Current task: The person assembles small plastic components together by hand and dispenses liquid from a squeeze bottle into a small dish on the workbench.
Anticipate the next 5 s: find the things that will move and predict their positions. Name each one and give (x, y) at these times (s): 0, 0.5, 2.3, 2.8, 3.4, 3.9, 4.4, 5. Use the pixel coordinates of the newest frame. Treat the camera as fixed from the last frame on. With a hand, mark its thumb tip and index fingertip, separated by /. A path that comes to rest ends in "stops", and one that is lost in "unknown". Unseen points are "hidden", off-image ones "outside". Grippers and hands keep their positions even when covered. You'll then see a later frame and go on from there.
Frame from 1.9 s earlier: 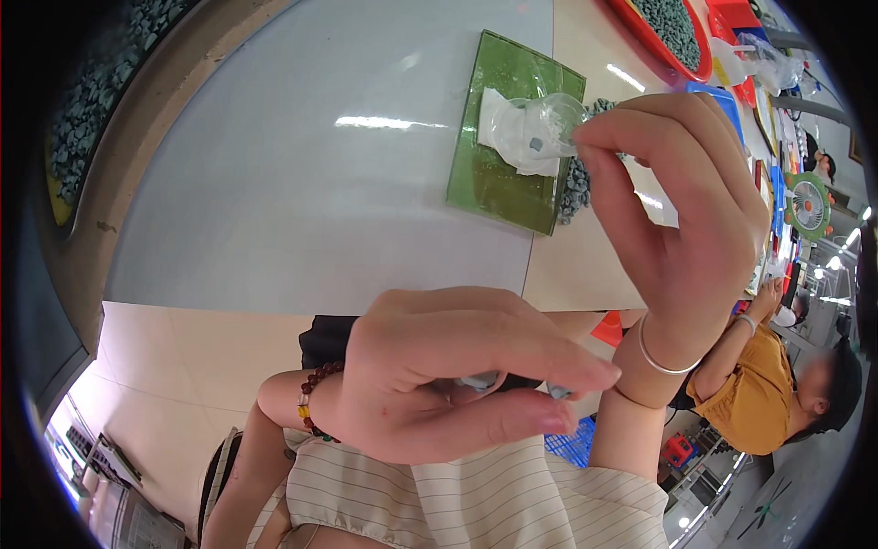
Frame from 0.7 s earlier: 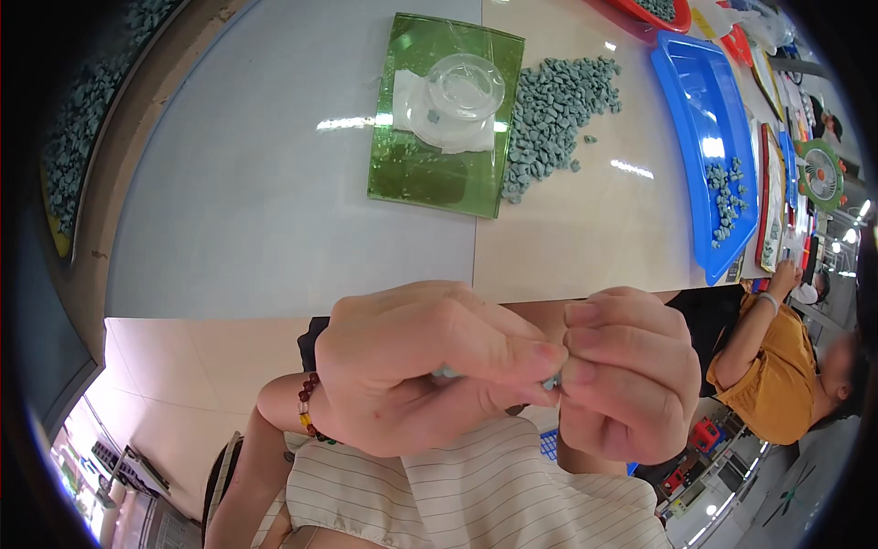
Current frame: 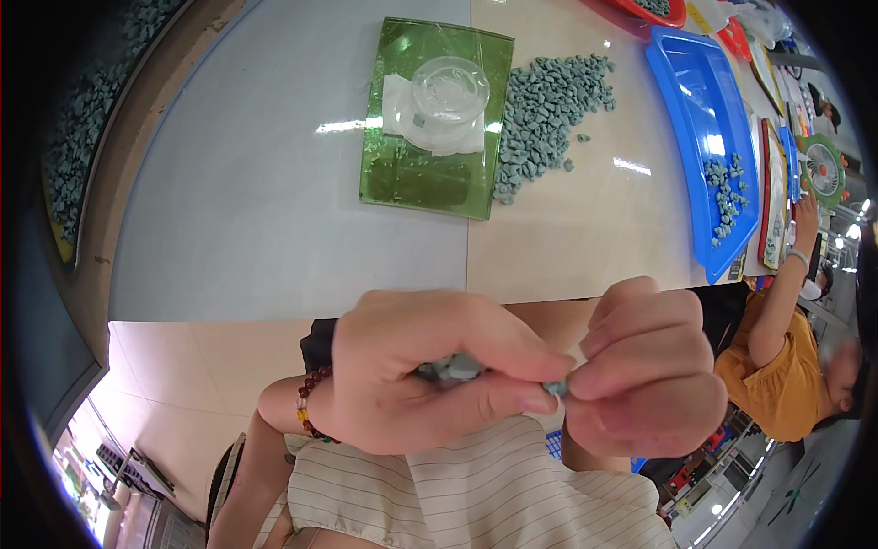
translucent squeeze bottle: (705, 14) (705, 14) (626, 61) (625, 67) (631, 66) (750, 42) (712, 14) (702, 14)
handful of gray-green plastic parts: (453, 368) (458, 374) (222, 204) (220, 206) (217, 208) (225, 197) (226, 230) (268, 285)
gray-green plastic cluster: (556, 388) (761, 219) hidden hidden hidden hidden hidden hidden
left hand: (526, 393)/(542, 367) (484, 302)/(506, 349) (206, 182)/(185, 201) unknown
right hand: (545, 407)/(604, 407) (738, 237)/(754, 209) (674, 67)/outside (671, 73)/outside (668, 75)/outside (735, 51)/(734, 21) (700, 19)/(703, 19) (615, 159)/(615, 139)

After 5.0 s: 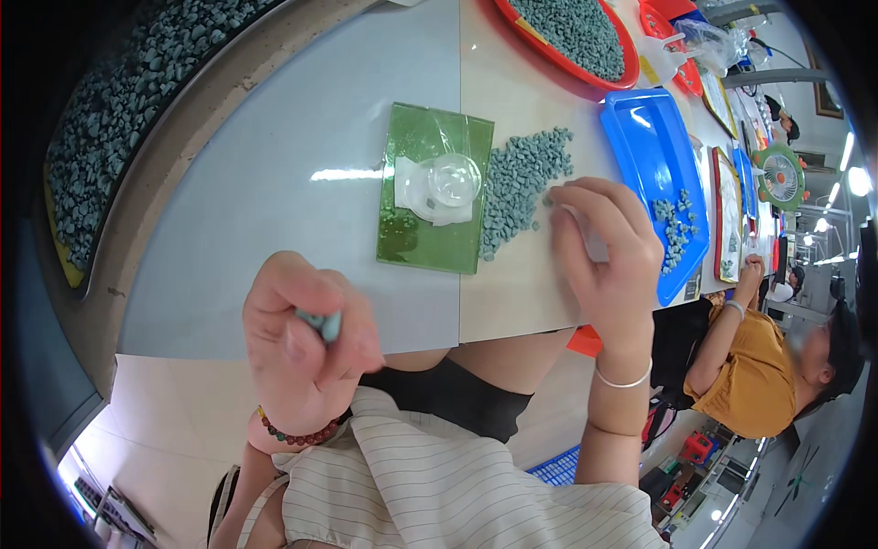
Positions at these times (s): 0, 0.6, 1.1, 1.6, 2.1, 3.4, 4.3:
handful of gray-green plastic parts: (322, 324) hidden hidden hidden (458, 382) (392, 385) (459, 397)
tiny gray-green plastic piece: (547, 202) (581, 341) hidden hidden hidden (555, 308) (560, 382)
left hand: (271, 320)/(321, 290) (506, 372)/(509, 360) (527, 381)/(526, 370) (536, 405)/(524, 395) (515, 399)/(520, 393) (464, 430)/(483, 390) (536, 403)/(531, 382)
right hand: (576, 212)/(576, 197) (563, 326)/(582, 307) (548, 385)/(561, 351) (553, 400)/(561, 366) (534, 375)/(558, 356) (570, 298)/(563, 295) (553, 386)/(563, 370)

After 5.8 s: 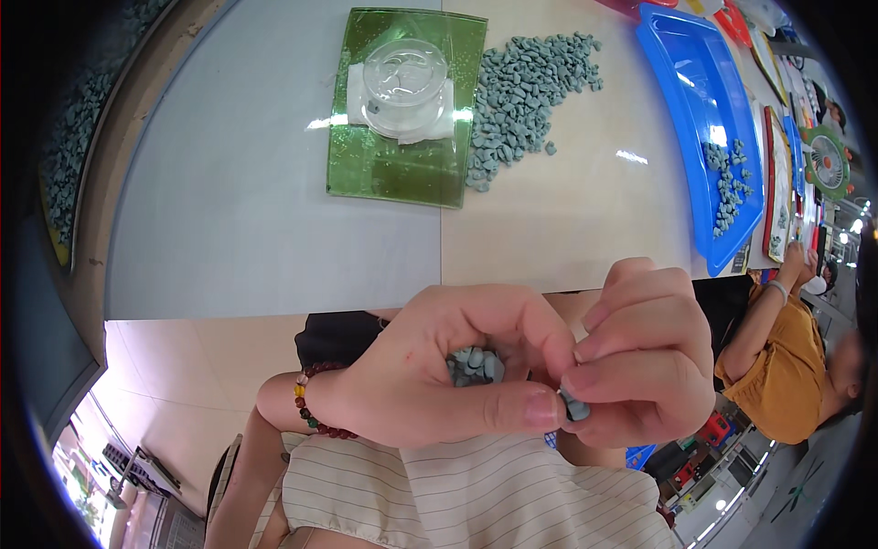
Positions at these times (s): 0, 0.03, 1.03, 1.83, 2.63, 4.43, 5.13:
handful of gray-green plastic parts: (475, 366) (476, 366) (364, 343) (376, 347) (372, 357) (354, 365) (328, 361)
gray-green plastic cluster: (575, 406) (576, 406) hidden hidden hidden (450, 382) (460, 372)
tiny gray-green plastic piece: (550, 148) (550, 148) (542, 145) hidden hidden (380, 62) (434, 389)
left hand: (551, 411)/(564, 382) (551, 411)/(569, 380) (427, 344)/(450, 358) (438, 349)/(479, 349) (435, 327)/(419, 322) (438, 411)/(467, 377) (448, 391)/(409, 356)
right hand: (538, 435)/(575, 375) (538, 438)/(576, 376) (582, 164)/(582, 145) (579, 171)/(581, 150) (499, 351)/(531, 337) (516, 73)/(500, 48) (498, 359)/(503, 339)

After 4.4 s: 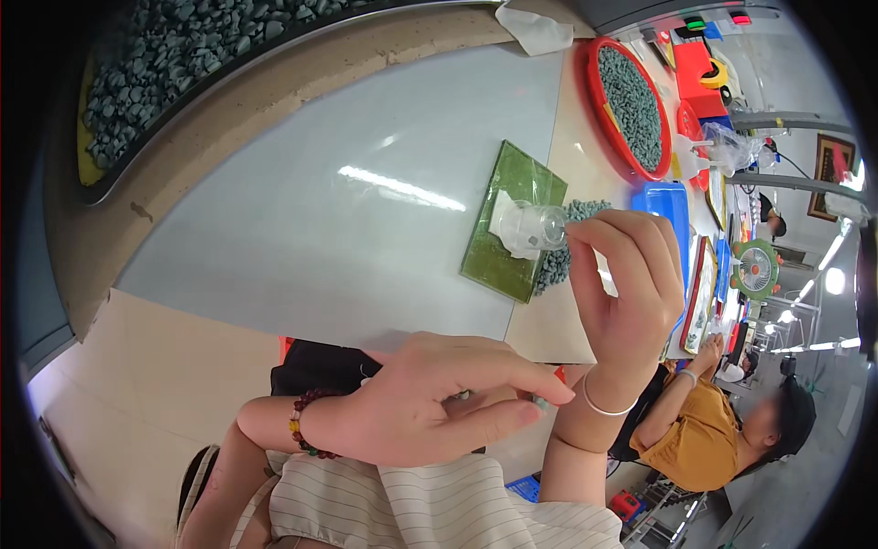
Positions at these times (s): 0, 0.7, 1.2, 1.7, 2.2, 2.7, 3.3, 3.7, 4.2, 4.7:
handful of gray-green plastic parts: (460, 395) (454, 390) hidden hidden hidden (549, 382) hidden hidden hidden hidden
gray-green plastic cluster: (539, 401) (547, 394) (567, 404) (576, 407) (572, 412) (665, 321) hidden hidden hidden hidden
tiny gray-green plastic piece: (564, 228) (575, 393) (572, 402) hidden hidden hidden hidden hidden hidden hidden
tiny gray-green plastic piece: hidden hidden hidden hidden hidden hidden (598, 237) (591, 275) (576, 336) (550, 413)
left hand: (525, 421)/(553, 396) (531, 408)/(526, 384) (561, 418)/(561, 400) (562, 428)/(563, 401) (559, 428)/(566, 408) (568, 364)/(560, 359) (547, 400)/(551, 423) (551, 400)/(544, 397) (544, 410)/(535, 414) (540, 410)/(522, 418)
right hand: (585, 236)/(595, 231) (569, 386)/(568, 377) (553, 403)/(584, 387) (572, 413)/(607, 398) (562, 418)/(599, 422) (655, 331)/(670, 320) (613, 247)/(616, 239) (546, 395)/(571, 389) (539, 412)/(563, 396) (542, 407)/(567, 405)

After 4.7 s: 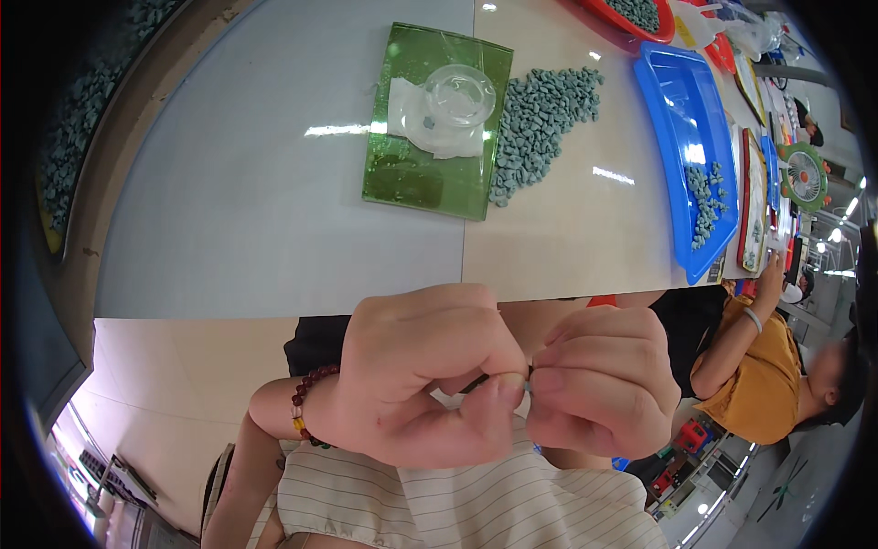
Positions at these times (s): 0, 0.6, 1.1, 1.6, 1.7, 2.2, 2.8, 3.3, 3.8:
handful of gray-green plastic parts: hidden hidden (280, 327) (302, 331) (330, 335) (379, 339) (426, 342) (437, 344) (437, 348)
gray-green plastic cluster: hidden hidden hidden hidden hidden (397, 287) (534, 356) (556, 367) (553, 377)
tiny gray-green plastic piece: (528, 386) (512, 222) (487, 93) (502, 100) (498, 91) (604, 241) (650, 345) (602, 386) (565, 374)
left hand: (509, 383)/(488, 393) (295, 302)/(379, 289) (297, 362)/(350, 304) (389, 412)/(376, 322) (426, 403)/(403, 336) (407, 328)/(433, 282) (522, 373)/(518, 351) (542, 393)/(537, 345) (537, 405)/(527, 364)
right hand: (520, 376)/(554, 374) (582, 191)/(600, 202) (541, 87)/(529, 70) (547, 99)/(539, 86) (546, 94)/(540, 80) (606, 232)/(589, 212) (655, 343)/(635, 329) (563, 363)/(606, 365) (545, 367)/(579, 352)

